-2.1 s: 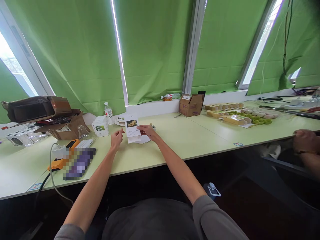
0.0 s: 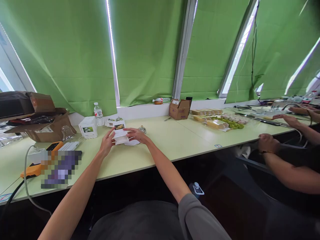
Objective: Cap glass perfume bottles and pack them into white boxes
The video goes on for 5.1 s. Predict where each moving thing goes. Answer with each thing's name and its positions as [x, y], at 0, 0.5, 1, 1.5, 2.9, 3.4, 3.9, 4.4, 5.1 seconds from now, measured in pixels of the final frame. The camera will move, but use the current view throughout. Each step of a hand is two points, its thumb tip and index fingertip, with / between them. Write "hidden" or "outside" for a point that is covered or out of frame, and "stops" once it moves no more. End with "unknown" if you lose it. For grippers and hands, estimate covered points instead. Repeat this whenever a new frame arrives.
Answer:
right hand: [127, 136]/[123, 130] [128, 138]/[124, 130] [128, 138]/[125, 132] [129, 137]/[127, 131] [127, 137]/[124, 129] [126, 136]/[125, 127] [126, 142]/[125, 127] [125, 138]/[125, 128] [126, 136]/[125, 129]

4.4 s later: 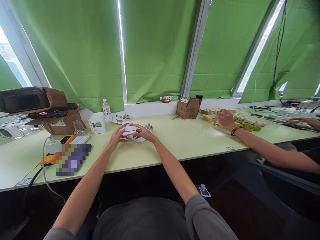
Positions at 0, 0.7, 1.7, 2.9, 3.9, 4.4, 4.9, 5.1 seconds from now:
left hand: [125, 130]/[126, 126] [128, 132]/[127, 127] [128, 132]/[127, 126] stops

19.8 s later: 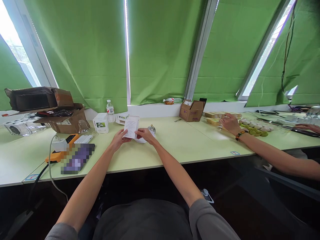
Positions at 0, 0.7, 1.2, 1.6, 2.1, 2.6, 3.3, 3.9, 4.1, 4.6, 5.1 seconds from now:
flat white printed carton: [131, 127] [131, 127] [132, 126] [132, 126] [131, 127] [129, 130] [121, 135] [120, 136] stops
left hand: [128, 131]/[129, 131] [128, 131]/[130, 132] [125, 130]/[128, 131] [120, 130]/[120, 135] [125, 130]/[125, 132] [127, 131]/[127, 133] [119, 133]/[116, 132] [119, 135]/[114, 133] [120, 135]/[114, 131] [135, 139]/[135, 135] [133, 141]/[135, 140]
right hand: [135, 133]/[135, 135] [136, 131]/[135, 133] [137, 131]/[136, 134] [137, 130]/[137, 134] [137, 131]/[136, 134] [136, 132]/[135, 135] [138, 136]/[138, 138] [137, 138]/[139, 139] [137, 138]/[139, 140] [137, 138]/[139, 140] [140, 138]/[142, 140]

